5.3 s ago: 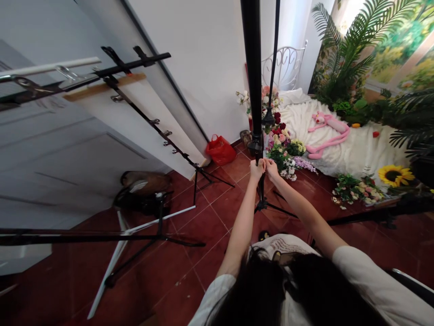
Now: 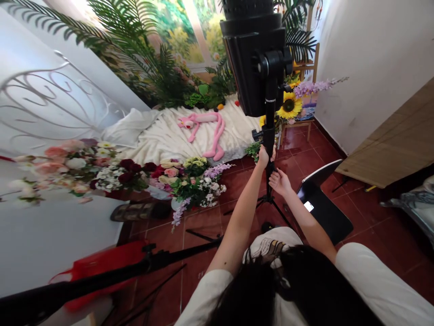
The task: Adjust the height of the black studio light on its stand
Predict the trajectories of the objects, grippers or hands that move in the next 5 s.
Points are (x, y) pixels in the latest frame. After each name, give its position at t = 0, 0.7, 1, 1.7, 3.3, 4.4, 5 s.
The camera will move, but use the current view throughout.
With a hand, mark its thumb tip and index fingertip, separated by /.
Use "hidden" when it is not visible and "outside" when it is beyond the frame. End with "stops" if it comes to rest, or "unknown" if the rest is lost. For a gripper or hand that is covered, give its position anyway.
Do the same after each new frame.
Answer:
black cylindrical studio light on stand: (269, 95) (271, 97) (269, 96) (267, 98) (268, 97) (251, 179) (251, 179)
black reflector dish light on stand: (108, 274) (108, 274) (108, 274) (108, 274) (108, 274) outside outside
left hand: (262, 136)/(270, 150) (262, 134)/(271, 149) (262, 135)/(271, 149) (266, 136)/(271, 150) (265, 172)/(266, 170) (82, 302)/(115, 263) (75, 294)/(139, 259)
right hand: (274, 164)/(277, 176) (272, 164)/(277, 176) (272, 162)/(277, 176) (270, 172)/(280, 175) (271, 164)/(278, 177) (196, 223)/(215, 219) unknown

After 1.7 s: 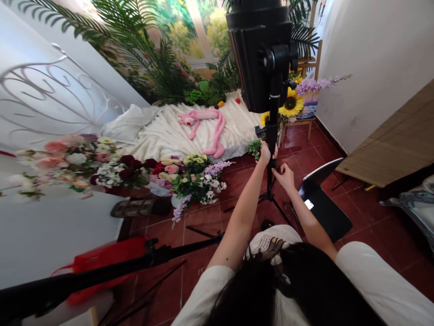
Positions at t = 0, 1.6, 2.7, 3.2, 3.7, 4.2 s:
black cylindrical studio light on stand: (273, 93) (273, 93) (255, 175) stops
black reflector dish light on stand: (108, 269) (108, 269) outside outside outside outside
left hand: (268, 133)/(273, 148) (266, 170)/(267, 167) (86, 293)/(118, 256) (80, 285)/(142, 252) (81, 284)/(142, 253) (85, 278)/(143, 253)
right hand: (271, 169)/(282, 172) (272, 162)/(279, 174) (198, 218)/(216, 215) unknown

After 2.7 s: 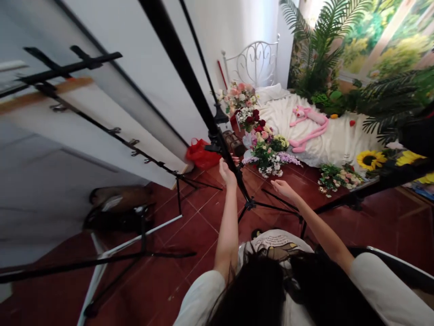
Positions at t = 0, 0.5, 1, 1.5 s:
left hand: (219, 161)/(232, 158) (220, 156)/(237, 166) stops

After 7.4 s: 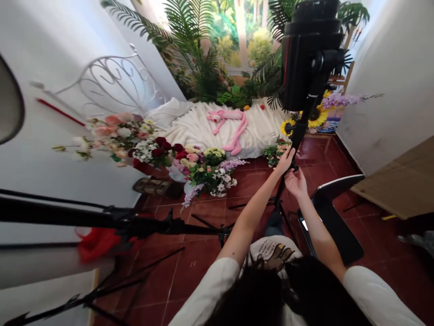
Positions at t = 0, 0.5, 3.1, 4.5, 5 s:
black cylindrical studio light on stand: (313, 95) (309, 97) (304, 113) stops
left hand: (297, 146)/(298, 152) (296, 147)/(296, 156) (287, 151)/(291, 159) stops
right hand: (295, 168)/(294, 169) (297, 163)/(298, 175) (291, 172)/(302, 172) (288, 166)/(298, 176) (290, 164)/(299, 176)

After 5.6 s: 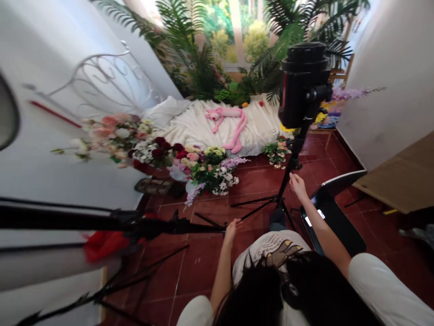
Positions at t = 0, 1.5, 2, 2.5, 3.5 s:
black reflector dish light on stand: (122, 222) (8, 198) (21, 186) (13, 196) (30, 189)
left hand: (238, 216)/(241, 220) (170, 219)/(175, 212) (168, 220)/(177, 213) (171, 218)/(171, 212) (168, 202)/(169, 218)
right hand: (290, 171)/(293, 182) (168, 213)/(172, 214) (182, 215)/(189, 211) (137, 248)/(134, 223) (120, 223)/(126, 206)

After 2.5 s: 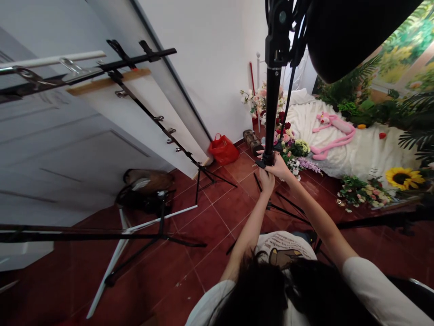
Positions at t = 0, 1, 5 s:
black reflector dish light on stand: (272, 107) (272, 107) (258, 146)
left hand: (270, 166)/(269, 163) (278, 156)/(270, 165) (322, 196)/(319, 196)
right hand: (258, 166)/(262, 153) (272, 148)/(274, 141) (344, 225)/(342, 223)

